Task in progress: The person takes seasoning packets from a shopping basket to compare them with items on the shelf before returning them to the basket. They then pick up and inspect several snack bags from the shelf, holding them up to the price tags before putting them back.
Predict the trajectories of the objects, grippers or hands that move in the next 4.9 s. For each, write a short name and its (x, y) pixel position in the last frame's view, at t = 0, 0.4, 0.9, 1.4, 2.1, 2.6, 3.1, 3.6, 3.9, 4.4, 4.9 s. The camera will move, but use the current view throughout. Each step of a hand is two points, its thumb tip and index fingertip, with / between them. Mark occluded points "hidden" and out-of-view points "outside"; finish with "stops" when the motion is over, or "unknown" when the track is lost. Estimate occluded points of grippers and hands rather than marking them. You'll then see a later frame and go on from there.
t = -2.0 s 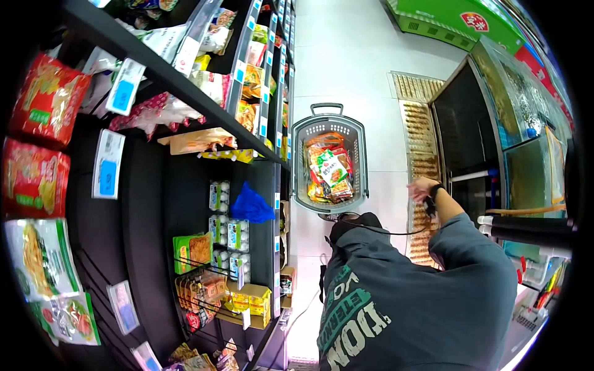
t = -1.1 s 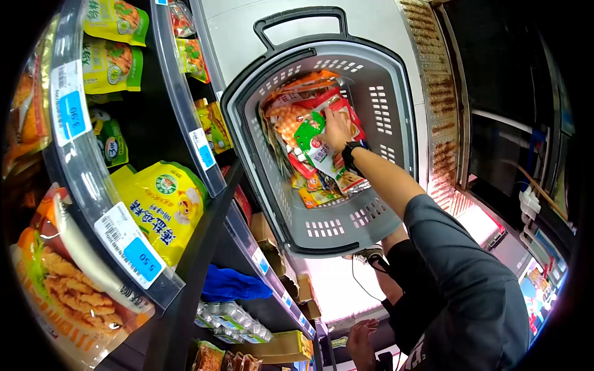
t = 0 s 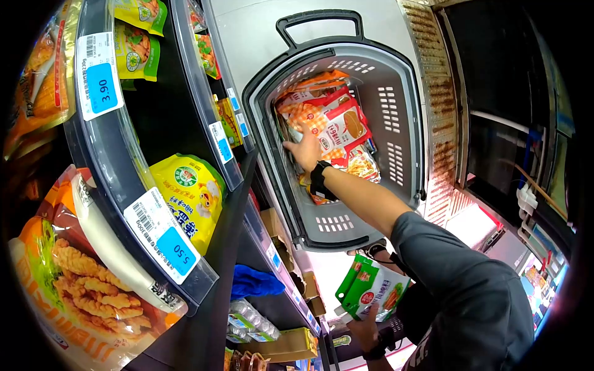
green and white marinade pouches: (373, 288) (371, 288) (367, 298) (367, 370) hidden hidden hidden hidden hidden hidden hidden
stack of white enoki mushroom packets: (290, 134) (293, 134) (321, 143) (430, 205) outside (390, 359) (422, 366) (408, 361) (405, 368) outside outside
left hand: (376, 302)/(358, 298) (374, 300)/(359, 297) (370, 312)/(351, 306) outside unknown
right hand: (289, 138)/(301, 119) (290, 140)/(299, 134) (328, 140)/(330, 130) (450, 203)/(443, 172) outside (434, 354)/(409, 351) (467, 352)/(449, 351) (450, 350)/(434, 347) (446, 355)/(437, 351) outside outside

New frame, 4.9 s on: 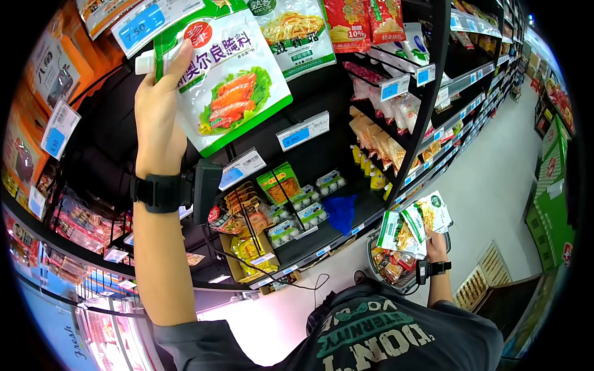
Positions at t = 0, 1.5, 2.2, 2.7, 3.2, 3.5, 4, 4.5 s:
green and white marinade pouches: (225, 74) (207, 70) stops
stack of white enoki mushroom packets: (414, 225) (368, 239) (317, 252) (333, 224) (313, 218) (310, 211) (317, 206) (313, 239)
white enoki mushroom packet: hidden (377, 219) (415, 189) (345, 221) (352, 225) (357, 210) (348, 199) (385, 147)
left hand: (189, 47)/(190, 44) (327, 268)/(326, 244) (307, 263)/(300, 246) (300, 242)/(312, 226) (305, 238)/(306, 223) (299, 232)/(301, 216) (321, 220)/(315, 212) (298, 254)/(287, 243)
right hand: (427, 225)/(426, 216) (385, 232)/(378, 211) (418, 203)/(417, 183) (362, 229)/(355, 207) (362, 225)/(358, 205) (367, 211)/(360, 194) (357, 193)/(351, 174) (404, 132)/(393, 98)

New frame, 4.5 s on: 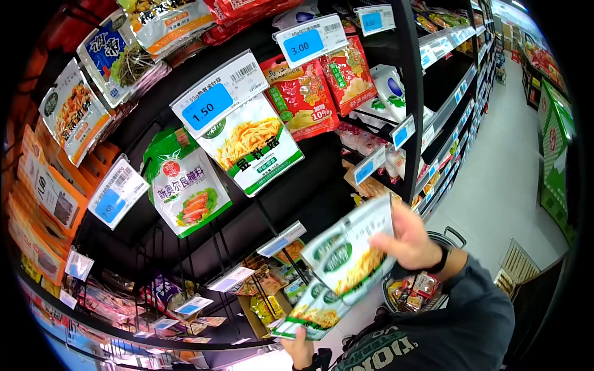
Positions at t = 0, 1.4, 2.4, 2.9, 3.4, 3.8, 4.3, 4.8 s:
stack of white enoki mushroom packets: (314, 311) (279, 344) (286, 351) (280, 341) (261, 285) (282, 277) (284, 277) (297, 286)
white enoki mushroom packet: (353, 252) (254, 161) (248, 146) (242, 144) (248, 145) stops
left hand: (301, 326)/(291, 316) (248, 351)/(245, 340) (252, 360)/(251, 348) (251, 351)/(246, 334) (244, 316)/(235, 297) (241, 329)/(250, 299) (268, 313)/(268, 310) (297, 306)/(273, 287)
right hand: (369, 238)/(356, 204) (253, 115)/(258, 75) (239, 107)/(240, 96) (260, 127)/(267, 88) (300, 304)/(284, 260) (296, 274)/(286, 251) (304, 264)/(290, 243) (306, 293)/(297, 261)

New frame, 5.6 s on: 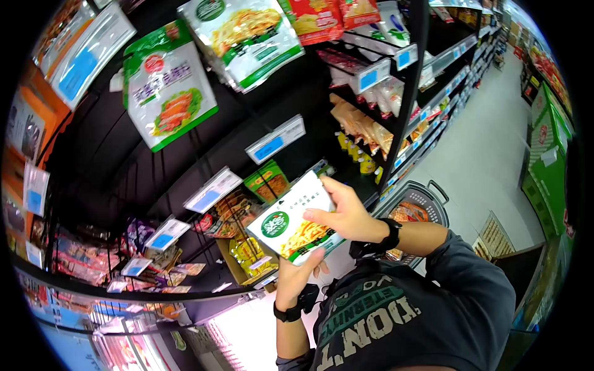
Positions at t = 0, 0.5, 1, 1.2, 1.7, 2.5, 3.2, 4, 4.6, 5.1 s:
stack of white enoki mushroom packets: (297, 223) (280, 233) (288, 237) (293, 227) (335, 200) (359, 179) (306, 108) (299, 72) (256, 29) (263, 28)
left hand: (319, 248)/(316, 237) (313, 256)/(304, 244) (306, 256)/(307, 253) (306, 250)/(308, 247) (345, 236)/(338, 222) outside outside outside outside outside
right hand: (305, 210)/(301, 192) (282, 221)/(276, 206) (278, 232)/(273, 213) (284, 217)/(279, 196) (356, 178)/(348, 164) (365, 134)/(354, 136) (318, 47)/(311, 53) (294, 11)/(287, 6) outside outside

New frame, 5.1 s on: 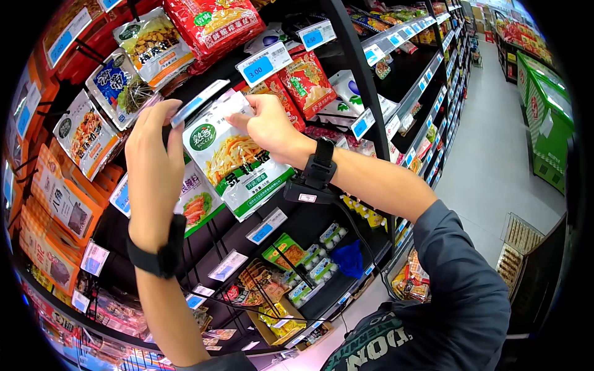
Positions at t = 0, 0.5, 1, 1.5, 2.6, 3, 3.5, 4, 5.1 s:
stack of white enoki mushroom packets: (236, 156) (238, 164) (235, 169) (241, 171) (231, 157) (231, 158) (235, 156) (235, 155) (220, 130)
left hand: (184, 120)/(179, 112) (208, 177)/(210, 171) (226, 189)/(227, 184) (234, 190)/(228, 176) (228, 174)/(222, 159) (221, 164)/(215, 152) (203, 142)/(198, 158) (224, 167)/(201, 145) (228, 164)/(204, 127)
right hand: (228, 115)/(226, 111) (231, 124)/(226, 118) (229, 132)/(225, 126) (243, 134)/(244, 128) (226, 115)/(227, 117) (225, 113)/(226, 114) (223, 115)/(234, 110) (239, 126)/(240, 106) (231, 151)/(224, 125)

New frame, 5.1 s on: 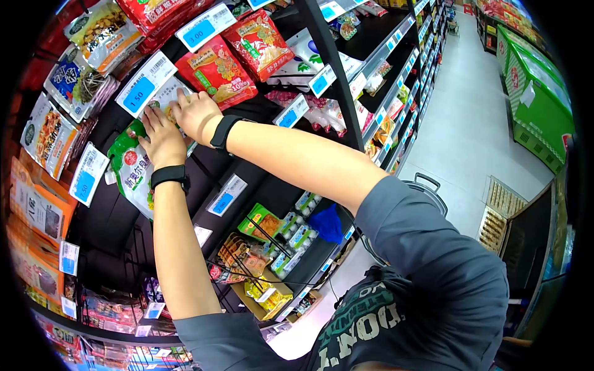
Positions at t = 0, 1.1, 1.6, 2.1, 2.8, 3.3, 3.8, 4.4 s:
stack of white enoki mushroom packets: (172, 104) hidden hidden hidden hidden (178, 119) (178, 119) hidden
white enoki mushroom packet: hidden hidden (395, 206) (401, 213) (358, 253) (349, 258) (235, 166) (187, 125)
blue and white 1.50 price tag: (146, 84) (146, 84) (146, 84) (146, 84) (146, 84) (146, 84) (146, 84) (154, 71)
left hand: (184, 137)/(156, 104) (374, 246)/(377, 248) (370, 272)/(367, 278) (369, 255)/(371, 256) (360, 260)/(354, 261) (341, 271)/(338, 270) (200, 218)/(188, 202) (125, 85)/(124, 78)
right hand: (185, 124)/(176, 98) (430, 226)/(424, 229) (392, 211)/(395, 211) (413, 214)/(409, 215) (380, 252)/(374, 253) (356, 241)/(352, 243) (227, 128)/(218, 131) (165, 84)/(167, 86)

